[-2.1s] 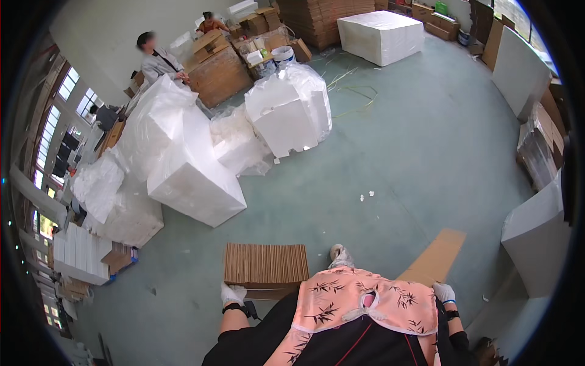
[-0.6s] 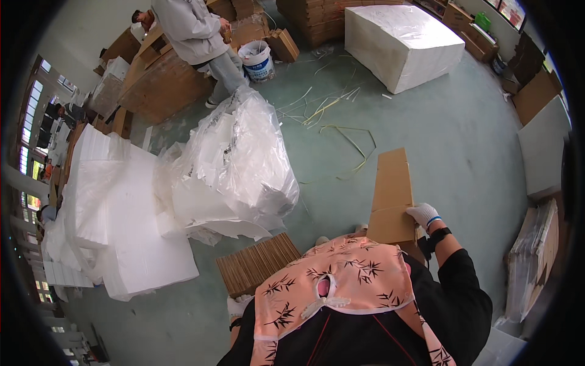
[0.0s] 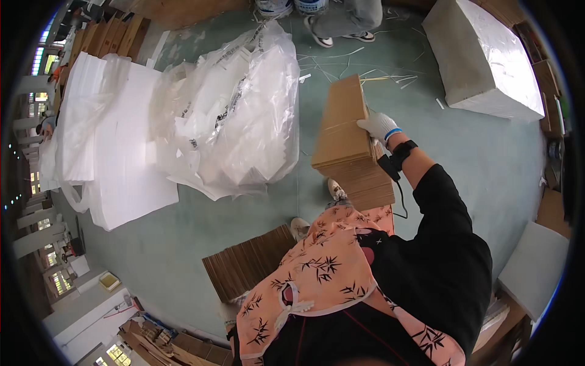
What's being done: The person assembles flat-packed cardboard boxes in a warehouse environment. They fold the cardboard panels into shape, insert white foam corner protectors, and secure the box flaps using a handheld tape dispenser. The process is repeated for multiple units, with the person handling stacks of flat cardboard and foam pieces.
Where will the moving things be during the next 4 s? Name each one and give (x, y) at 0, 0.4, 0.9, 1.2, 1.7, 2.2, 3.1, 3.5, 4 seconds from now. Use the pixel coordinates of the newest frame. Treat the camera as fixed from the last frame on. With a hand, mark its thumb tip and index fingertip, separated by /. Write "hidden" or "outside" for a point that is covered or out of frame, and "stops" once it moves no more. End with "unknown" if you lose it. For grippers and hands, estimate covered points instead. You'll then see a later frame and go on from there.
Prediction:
strapped bundle of cardboard strips: (347, 137) (323, 100) stops
strapped bundle of cardboard strips: (249, 263) (268, 267) (286, 261) (312, 253) (344, 191) (336, 129) (303, 83) (320, 97) (309, 98)
left hand: (222, 293)/(227, 299) (250, 300)/(256, 304) (256, 291)/(263, 297) (276, 279)/(282, 278) (300, 228)/(313, 225) (337, 142)/(344, 145) (336, 61)/(334, 67) (357, 67)/(352, 80) (345, 76)/(336, 84)
right hand: (358, 125)/(367, 135) (347, 163)/(345, 155) (360, 208)/(363, 202) (364, 243)/(363, 237) (391, 206)/(387, 184) (389, 119)/(380, 110) (333, 59)/(326, 62) (332, 60)/(329, 64) (326, 54)/(321, 54)

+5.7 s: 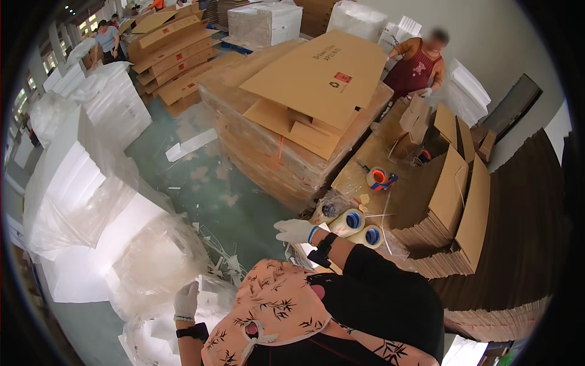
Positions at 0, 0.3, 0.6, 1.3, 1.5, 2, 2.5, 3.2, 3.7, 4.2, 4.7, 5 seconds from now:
large cardboard box with lid: (315, 87) (315, 87) (320, 92) (326, 95) (307, 82) (301, 94) (307, 95) (316, 87) (313, 78) (310, 72) (315, 69) (313, 67)
small folded cardboard piece: hidden hidden hidden hidden hidden hidden (291, 156) (305, 164) (313, 87) hidden hidden hidden
left hand: (195, 288)/(196, 288) (182, 220)/(184, 218) (212, 138)/(211, 126) (250, 66)/(250, 63) (243, 60)/(243, 61) (223, 68)/(229, 75) (228, 85)/(234, 95) (254, 66)/(256, 78) (264, 68)/(264, 83) (268, 78)/(269, 85) stops
right hand: (278, 237)/(277, 227) (275, 171)/(277, 161) (283, 127)/(289, 117) (270, 82)/(279, 77) (275, 87)/(281, 88) (273, 83)/(277, 82) (305, 146)/(306, 159) (319, 151)/(317, 154) (316, 68)/(317, 70) (272, 77)/(274, 85) stops

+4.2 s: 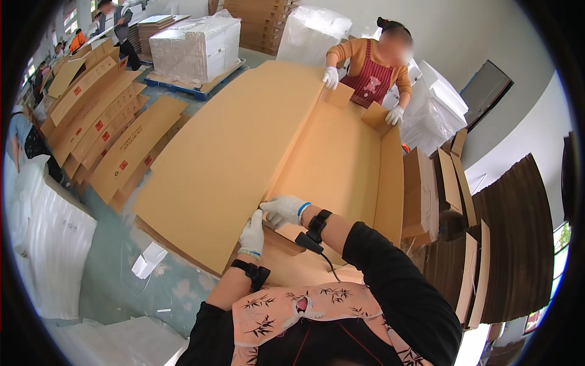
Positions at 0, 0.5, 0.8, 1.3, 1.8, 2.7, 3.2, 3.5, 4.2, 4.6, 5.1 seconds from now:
large cardboard box with lid: (311, 169) (325, 164) (322, 164) (320, 175) (336, 187) (335, 191) (339, 185) (362, 197) (438, 189) stops
small folded cardboard piece: hidden hidden hidden (310, 231) (320, 236) (337, 244) (337, 244) (337, 244) (337, 244) (337, 244) hidden
rectangular cardboard panel: (468, 274) (468, 274) (468, 274) (468, 274) (468, 274) (460, 275) (472, 253) (455, 226) (390, 158) (425, 158) (433, 179)
left hand: (257, 210)/(258, 212) (252, 210)/(252, 212) (251, 212)/(251, 212) (249, 210)/(248, 212) (243, 205)/(240, 207) (232, 196)/(230, 191) (233, 200)/(231, 198) (262, 226)/(266, 232) (399, 196)/(391, 204) (341, 220)/(336, 209) (375, 255)/(366, 253)
right hand: (264, 207)/(267, 214) (260, 208)/(265, 211) (261, 206)/(266, 214) (321, 223)/(321, 223) (367, 259)/(369, 258) (452, 311)/(459, 307) (473, 285)/(481, 280) (473, 253)/(475, 244) (393, 236)/(410, 208) (431, 231)/(445, 215) (440, 240)/(454, 225)

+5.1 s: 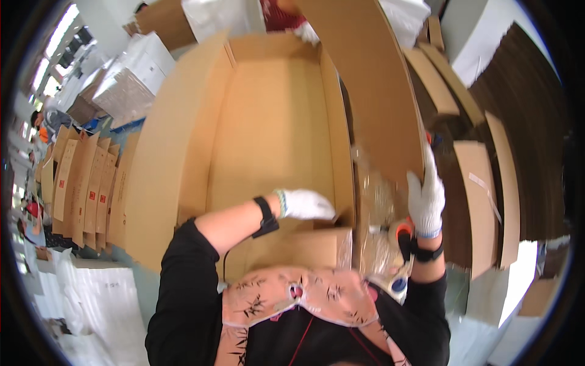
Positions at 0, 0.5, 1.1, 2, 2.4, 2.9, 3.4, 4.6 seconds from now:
large cardboard box with lid: (261, 142) (258, 184) (254, 174) (266, 156) (277, 146) (288, 156) (309, 177) (206, 198)
rectangular cardboard panel: (375, 87) (252, 160) (251, 221) (267, 226) (293, 211) stops
left hand: (331, 216)/(329, 211) (301, 217)/(300, 211) (185, 236)/(184, 221) (204, 229)/(198, 217) (217, 212)/(214, 193) (236, 212)/(244, 183) (293, 242)/(296, 216) (341, 331)/(345, 315)
right hand: (414, 174)/(427, 145) (320, 191)/(308, 163) (319, 214)/(299, 204) (309, 235)/(321, 223) (320, 255)/(334, 237) (323, 356)/(332, 358) outside outside

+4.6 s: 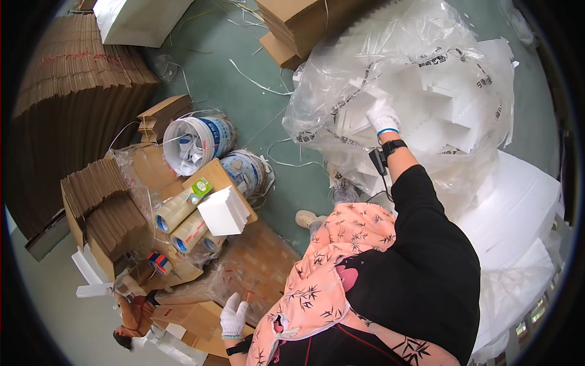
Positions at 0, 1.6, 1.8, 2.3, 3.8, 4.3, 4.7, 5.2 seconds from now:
large cardboard box with lid: (197, 328) (197, 328) (197, 328) (197, 328) (223, 351) (224, 351) (221, 352) (215, 351)
white foam corner protector: (367, 105) outside (194, 361) (207, 340) (240, 356) stops
white foam corner protector: hidden (180, 362) (181, 352) (201, 334) (237, 345) (215, 341) (188, 323) (185, 326)
left hand: (247, 305)/(238, 296) (247, 365)/outside (264, 363)/outside (278, 364)/outside (251, 349)/(246, 350) (252, 351)/(246, 351) (255, 351)/(248, 352) (258, 352)/(250, 352)
right hand: (370, 111)/(377, 108) (188, 363)/(178, 359) (185, 350)/(178, 349) (199, 330)/(198, 329) (241, 353)/(238, 346) (204, 342)/(205, 344) (199, 325)/(197, 324) (200, 329)/(192, 329)

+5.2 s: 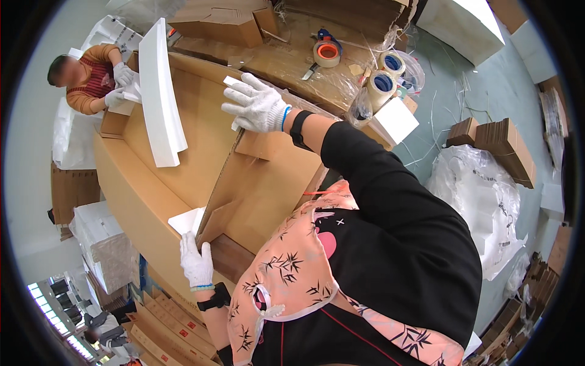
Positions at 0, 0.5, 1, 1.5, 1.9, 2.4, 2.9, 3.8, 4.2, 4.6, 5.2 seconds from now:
large cardboard box with lid: (192, 169) (195, 167) (194, 167) (193, 164) (187, 179) (191, 170) (184, 155) stops
white foam corner protector: (233, 91) (237, 108) (237, 108) (237, 108) (237, 108) (237, 108) (237, 108) (237, 108) (237, 108) (237, 108) hidden
flat white foam square: (396, 121) (394, 118) (398, 126) (417, 89) (161, 182) (203, 188) (206, 183) (206, 183) (206, 183) (206, 183) hidden
long cardboard strip: hidden outside outside outside outside outside outside outside outside outside (191, 175)
left hand: (205, 245)/(189, 233) (210, 246)/(185, 236) (213, 247)/(188, 243) (211, 239)/(191, 234) (212, 235)/(193, 228) (216, 235)/(199, 229) (264, 217)/(254, 207) (298, 222)/(272, 218) (304, 223)/(282, 219) (246, 242)/(237, 236) (168, 342)/(162, 318)
right hand: (238, 123)/(229, 108) (402, 118)/(400, 116) (401, 139)/(397, 143) (436, 115)/(437, 107) (209, 116)/(187, 111) (238, 152)/(218, 147) (365, 87)/(356, 69) outside outside outside (243, 75)/(190, 78)

